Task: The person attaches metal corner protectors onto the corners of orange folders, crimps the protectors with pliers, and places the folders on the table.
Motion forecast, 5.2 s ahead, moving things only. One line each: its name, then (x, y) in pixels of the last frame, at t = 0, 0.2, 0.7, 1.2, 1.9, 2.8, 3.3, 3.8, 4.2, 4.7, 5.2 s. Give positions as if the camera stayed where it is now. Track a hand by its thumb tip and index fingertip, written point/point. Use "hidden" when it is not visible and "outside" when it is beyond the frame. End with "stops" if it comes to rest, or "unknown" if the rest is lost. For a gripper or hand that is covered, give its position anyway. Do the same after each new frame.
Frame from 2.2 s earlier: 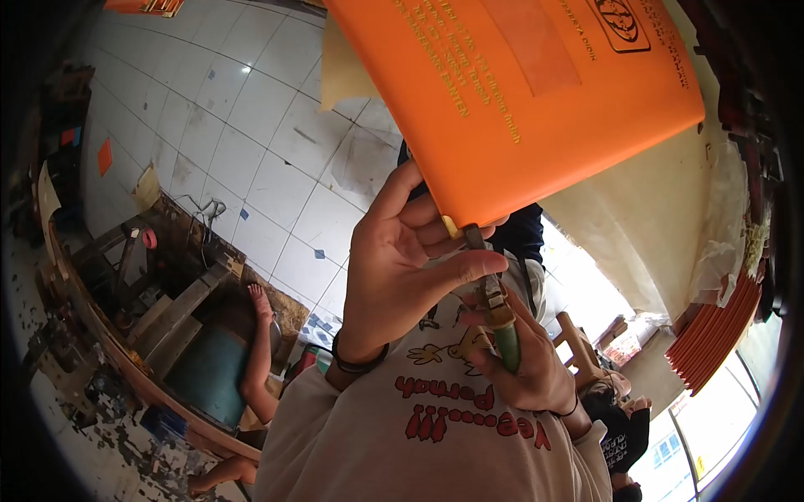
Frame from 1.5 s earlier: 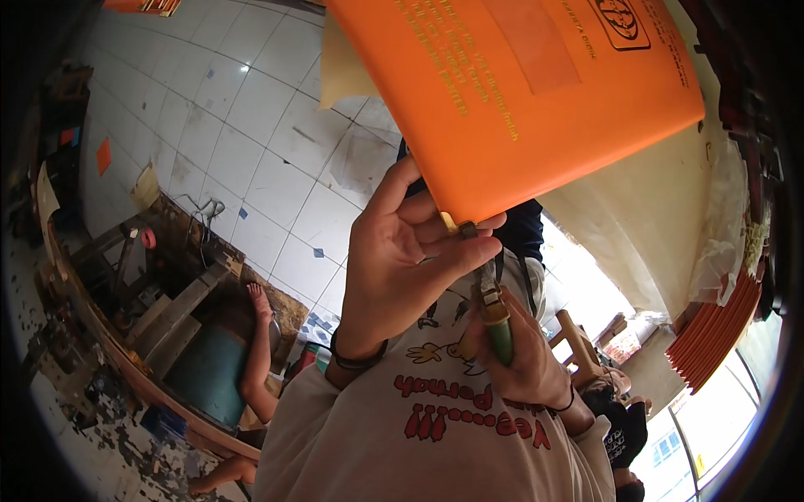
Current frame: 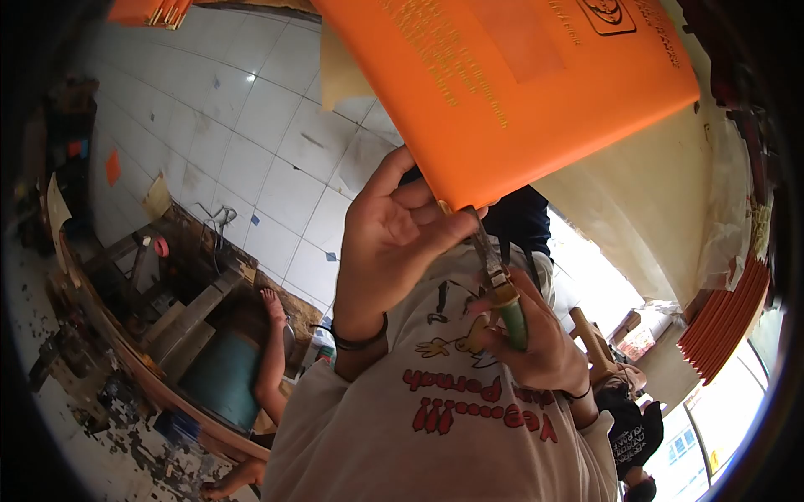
orange folder with gold lettering: (511, 53) (514, 46) (507, 35) (523, 45) (542, 62) stops
green and yellow handled pliers: (500, 284) (527, 305) (704, 226) (699, 186) stops
gold metal corner protector: (450, 212) (453, 217) (457, 216) (461, 230) (581, 263) stops
left hand: (468, 216)/(447, 139) (432, 196)/(439, 135) (442, 192)/(444, 144) (448, 169)/(448, 141) (560, 242)/(548, 201) (558, 234)/(541, 194) unknown
right hand: (486, 335)/(480, 301) (522, 348)/(514, 317) (676, 240)/(694, 220) (680, 200)/(698, 196) (562, 268)/(601, 246) (555, 273)/(603, 247) (550, 274)/(598, 251) stops

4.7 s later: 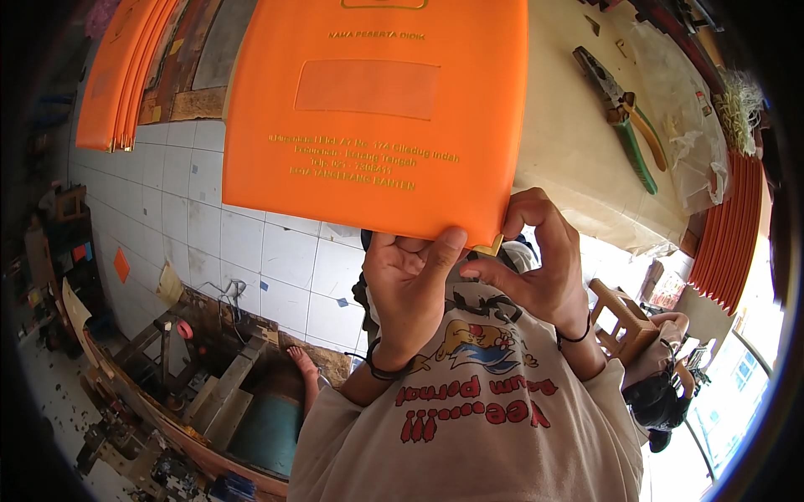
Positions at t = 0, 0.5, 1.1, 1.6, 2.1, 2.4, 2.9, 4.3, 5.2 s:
orange folder with gold lettering: (369, 84) (372, 83) (370, 83) (353, 82) (294, 80) (290, 86) (277, 84) (274, 88) (267, 90)
green and yellow handled pliers: (621, 109) (621, 109) (621, 109) (621, 109) (623, 108) (638, 142) (448, 276) (435, 276) (439, 278)
gold metal corner protector: (494, 248) (494, 247) (492, 246) (467, 239) (376, 225) (374, 226) (324, 223) (332, 232) (327, 231)
left hand: (454, 234)/(432, 200) (452, 229)/(431, 196) (452, 230)/(427, 196) (414, 212)/(397, 182) (357, 218)/(328, 168) (350, 216)/(326, 168) (336, 220)/(285, 176) (366, 258)/(282, 190) (365, 261)/(281, 189)

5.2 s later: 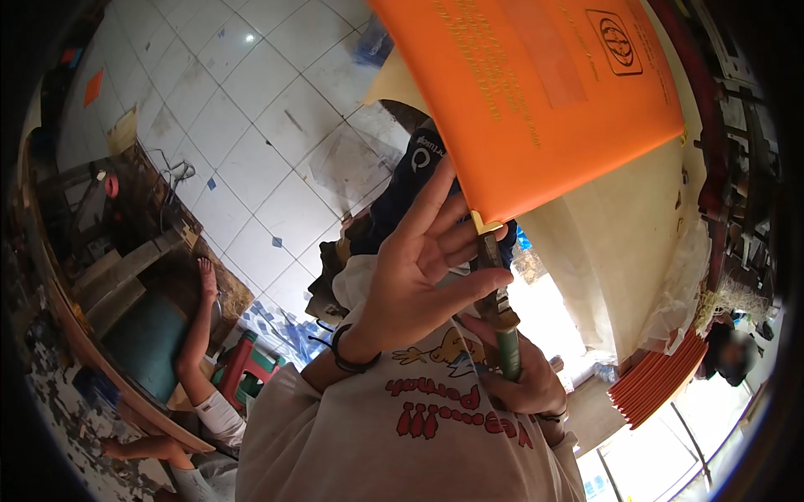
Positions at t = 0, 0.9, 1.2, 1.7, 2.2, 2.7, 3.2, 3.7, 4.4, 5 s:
right hand: (485, 376)/(482, 294) (486, 355)/(475, 325) (492, 357)/(474, 323) (496, 357)/(476, 318) (496, 361)/(472, 317) (496, 352)/(475, 317) (489, 342)/(476, 318) (496, 356)/(474, 317) (495, 360)/(472, 317) (496, 351)/(472, 316)

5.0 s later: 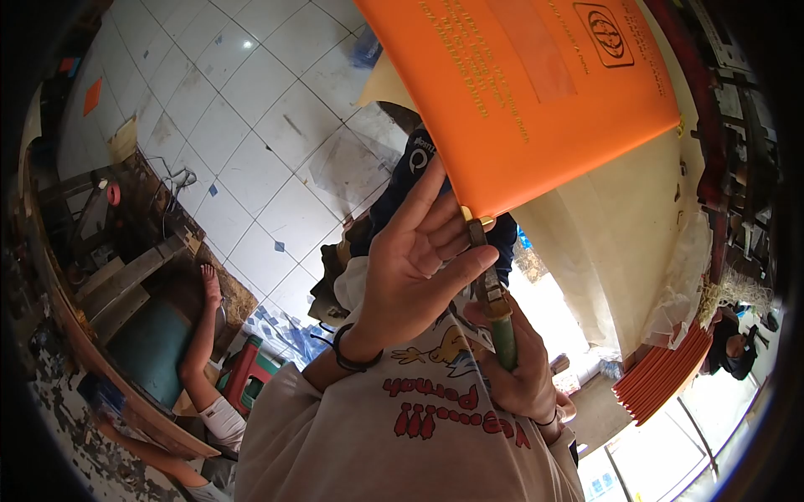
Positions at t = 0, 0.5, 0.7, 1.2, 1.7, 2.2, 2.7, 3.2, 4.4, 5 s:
left hand: (486, 257)/(440, 147) (485, 241)/(441, 147) (486, 239)/(443, 145) (491, 248)/(442, 147) (495, 250)/(438, 145) (495, 237)/(444, 146) (499, 252)/(442, 146) (496, 236)/(443, 149) (498, 233)/(442, 146) (502, 246)/(441, 144)
right hand: (496, 348)/(471, 314) (472, 328)/(488, 291) (471, 324)/(488, 289) (476, 344)/(476, 318) (487, 343)/(475, 316) (489, 331)/(488, 314) (491, 344)/(480, 310) (494, 331)/(490, 316) (501, 335)/(489, 301) (498, 352)/(485, 313)

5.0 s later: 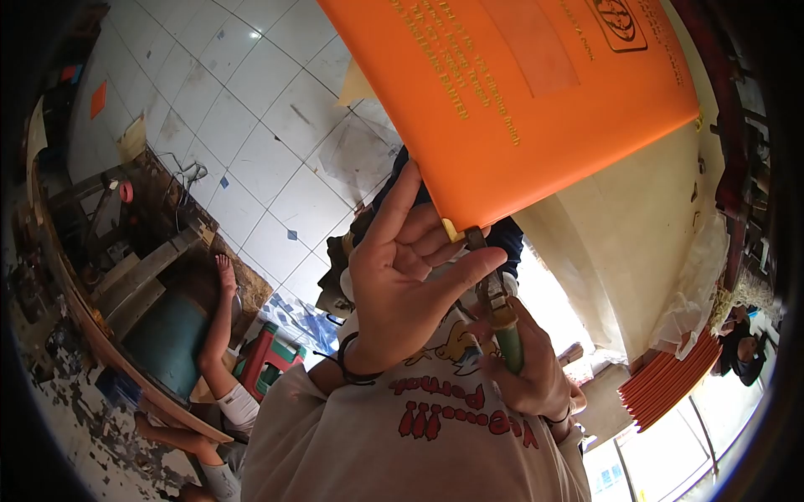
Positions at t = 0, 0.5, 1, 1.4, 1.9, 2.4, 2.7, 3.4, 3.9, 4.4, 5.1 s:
green and yellow handled pliers: (499, 307) (501, 304) (492, 311) (494, 304) (498, 309) (500, 303) (497, 308) (491, 306) (486, 313) (482, 312) (475, 311)
left hand: (487, 260)/(419, 148) (488, 246)/(425, 144) (477, 264)/(422, 152) (480, 249)/(429, 152) (484, 263)/(424, 149) (484, 247)/(428, 145) (481, 261)/(424, 149) (473, 251)/(422, 149) (466, 267)/(420, 150) (463, 263)/(424, 149) (458, 257)/(421, 148)
right hand: (489, 362)/(476, 322) (494, 351)/(487, 318) (479, 363)/(463, 327) (473, 339)/(476, 324) (479, 341)/(466, 319) (483, 336)/(480, 326) (477, 339)/(466, 325) (468, 339)/(467, 325) (470, 358)/(449, 325) stops

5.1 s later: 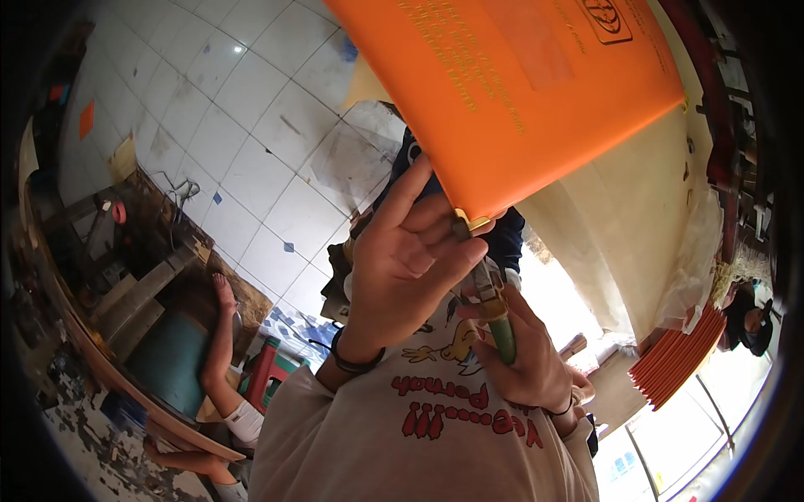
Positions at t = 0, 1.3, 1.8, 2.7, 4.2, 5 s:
orange folder with gold lettering: (523, 50) (521, 52) (518, 42) (629, 130) stops
green and yellow handled pliers: (490, 301) (452, 302) (440, 303) (584, 325) stops
gold metal corner protector: (471, 222) (468, 226) (460, 223) (640, 270) (637, 263) (635, 263)
left hand: (476, 246)/(433, 143) (444, 214)/(427, 144) (445, 209)/(432, 149) (633, 244)/(624, 247) (628, 244)/(618, 245) (628, 244)/(616, 244)
right hand: (486, 344)/(466, 314) (449, 374)/(454, 319) (433, 375)/(446, 325) (551, 367)/(565, 326) (550, 367)/(563, 316) (554, 368)/(566, 319)

